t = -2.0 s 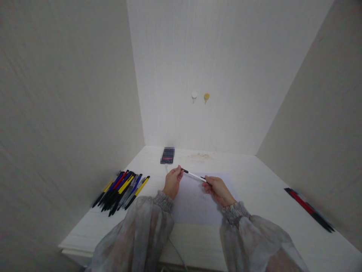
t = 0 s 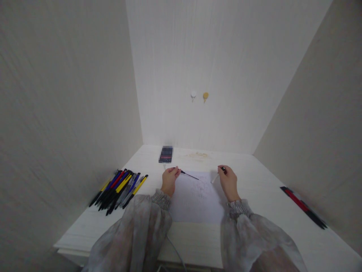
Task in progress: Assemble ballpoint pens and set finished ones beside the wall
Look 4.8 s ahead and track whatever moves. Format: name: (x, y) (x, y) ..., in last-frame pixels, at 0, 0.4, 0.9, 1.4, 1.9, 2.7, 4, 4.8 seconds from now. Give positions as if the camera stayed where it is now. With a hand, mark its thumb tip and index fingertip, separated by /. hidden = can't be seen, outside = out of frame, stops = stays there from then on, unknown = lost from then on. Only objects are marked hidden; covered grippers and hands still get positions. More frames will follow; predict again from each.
white pen barrel with black clicker: (218, 176) (216, 181) (217, 187) (217, 185) (217, 185) (217, 185) hidden (222, 191)
black pen grip and tip: (180, 171) (180, 171) (182, 172) (184, 172) (182, 188) hidden hidden hidden
thin ink refill: (191, 176) (191, 176) (193, 182) (192, 180) (196, 183) (199, 188) stops
left hand: (178, 167)/(176, 169) (178, 167)/(176, 169) (181, 168)/(178, 170) (183, 167)/(180, 169) (187, 182)/(183, 177) (191, 184)/(187, 186) (191, 184)/(186, 185) (188, 185)/(186, 187)
right hand: (219, 168)/(218, 167) (219, 173)/(218, 170) (217, 177)/(215, 174) (196, 187)/(193, 187) (195, 185)/(197, 188) (197, 186)/(201, 194) (210, 183)/(210, 185) (221, 187)/(220, 187)

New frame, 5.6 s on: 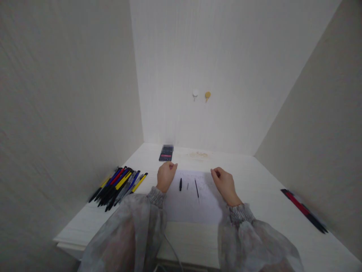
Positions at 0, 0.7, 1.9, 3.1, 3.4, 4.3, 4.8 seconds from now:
black pen grip and tip: (180, 184) (180, 184) (180, 184) (184, 179) (183, 167) (183, 166) (191, 172)
thin ink refill: (197, 189) (195, 188) (191, 182) (194, 174) (192, 175) (191, 177) (198, 178)
small metal pen spring: (188, 186) hidden (189, 173) (193, 167) (189, 169) hidden hidden
left hand: (176, 164)/(175, 169) (191, 188)/(188, 187) (189, 167)/(189, 167) (187, 180)/(182, 182) (182, 162)/(182, 167) (182, 161)/(182, 165) (190, 168)/(189, 171)
right hand: (212, 171)/(211, 174) (201, 192)/(202, 191) (195, 190)/(195, 190) (196, 181)/(195, 183) (194, 182)/(193, 184) (195, 182)/(193, 183) (200, 177)/(200, 176)

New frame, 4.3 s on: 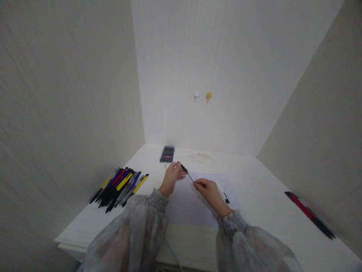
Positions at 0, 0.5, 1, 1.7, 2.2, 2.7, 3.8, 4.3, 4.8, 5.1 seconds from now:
white pen barrel with black clicker: (223, 193) (223, 193) hidden hidden hidden hidden (207, 183) (201, 183) (199, 186) (199, 182)
black pen grip and tip: (183, 168) (191, 173) (187, 170) (182, 171) (182, 173) (189, 176) (185, 174) (185, 172) (186, 172) (178, 167)
thin ink refill: (191, 179) (198, 179) (194, 172) (189, 172) (190, 178) (196, 190) (192, 187) (191, 187) (191, 187) (188, 176)
left hand: (182, 162)/(182, 166) (190, 170)/(189, 173) (185, 169)/(187, 169) (181, 170)/(183, 170) (183, 170)/(181, 171) (194, 177)/(195, 178) (193, 176)/(192, 177) (194, 176)/(193, 178) (194, 177)/(193, 178) (185, 167)/(184, 168)
right hand: (195, 184)/(193, 185) (199, 179)/(200, 178) (211, 173)/(207, 174) (209, 189)/(208, 189) (209, 189)/(206, 189) (201, 177)/(200, 174) (210, 185)/(210, 186) (202, 184)/(202, 187) (199, 184)/(200, 186) (199, 180)/(199, 182)

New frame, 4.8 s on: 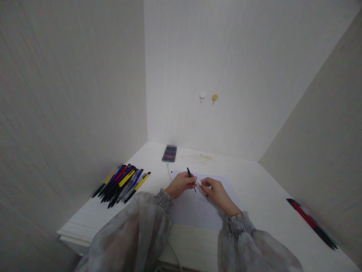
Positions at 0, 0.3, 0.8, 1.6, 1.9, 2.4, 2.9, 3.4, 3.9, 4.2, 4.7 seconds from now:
white pen barrel with black clicker: (202, 187) (202, 184) (199, 183) (199, 181) (200, 181) (199, 182) (200, 180) (201, 182) (201, 183) (202, 180) (200, 180)
black pen grip and tip: (189, 173) (182, 167) (177, 164) (183, 167) (185, 169) (185, 168) (185, 169) (188, 171) (187, 169) (184, 169) (184, 169)
thin ink refill: (194, 188) (191, 176) (188, 171) hidden hidden hidden hidden hidden hidden hidden hidden
left hand: (197, 178)/(196, 179) (189, 167)/(188, 169) (184, 163)/(182, 165) (189, 168)/(193, 167) (191, 170)/(195, 168) (189, 169)/(194, 168) (190, 169)/(195, 168) (193, 172)/(198, 171) (192, 171)/(197, 170) (190, 169)/(194, 168) (189, 168)/(193, 167)
right hand: (202, 185)/(202, 188) (202, 182)/(202, 183) (201, 184)/(201, 185) (200, 183)/(199, 183) (201, 182)/(198, 183) (200, 183)/(198, 182) (201, 182)/(199, 180) (202, 179)/(200, 177) (202, 181)/(199, 182) (202, 181)/(202, 177) (204, 179)/(202, 177)

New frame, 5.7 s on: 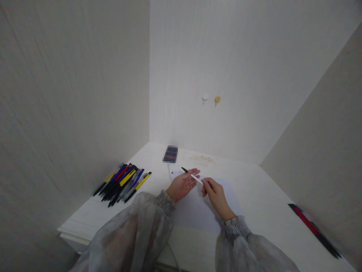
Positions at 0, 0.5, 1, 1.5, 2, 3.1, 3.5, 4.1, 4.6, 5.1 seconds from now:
white pen barrel with black clicker: (200, 182) (202, 179) (208, 178) (225, 176) (245, 188) (243, 186) (243, 181) (228, 183) (230, 179) (227, 179)
black pen grip and tip: (185, 170) (186, 172) (189, 173) (208, 177) (228, 192) (225, 192) (224, 178) (213, 179) (216, 184) (216, 186)
left hand: (191, 171)/(196, 170) (193, 172)/(198, 171) (191, 170)/(199, 171) (195, 175)/(195, 173) (186, 181)/(186, 177) (187, 185)/(185, 179) stops
right hand: (203, 182)/(200, 183) (209, 178)/(206, 184) (213, 176)/(211, 183) (230, 173)/(230, 174) (254, 181)/(247, 179) (253, 179)/(247, 180) (248, 173)/(240, 177) (217, 178)/(217, 179) (216, 178)/(216, 184) (216, 179)/(217, 185)

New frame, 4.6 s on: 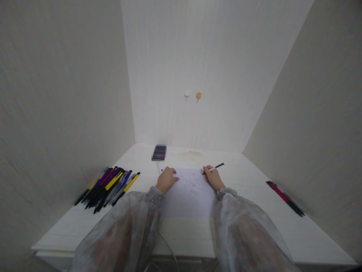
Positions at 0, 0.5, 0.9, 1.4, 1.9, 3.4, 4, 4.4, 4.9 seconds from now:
white pen barrel with black clicker: (216, 167) (214, 167) (223, 168) (227, 168) (225, 165) (248, 177) (274, 189) (275, 189) hidden
black pen grip and tip: (205, 173) (205, 175) (208, 171) (211, 163) (215, 177) hidden hidden hidden hidden
right hand: (204, 168)/(205, 174) (204, 169)/(205, 174) (208, 165)/(208, 172) (218, 159)/(213, 162) (236, 159)/(222, 166) (248, 178)/(249, 181) (278, 194)/(281, 196) (283, 194)/(284, 196) (273, 185)/(273, 187)

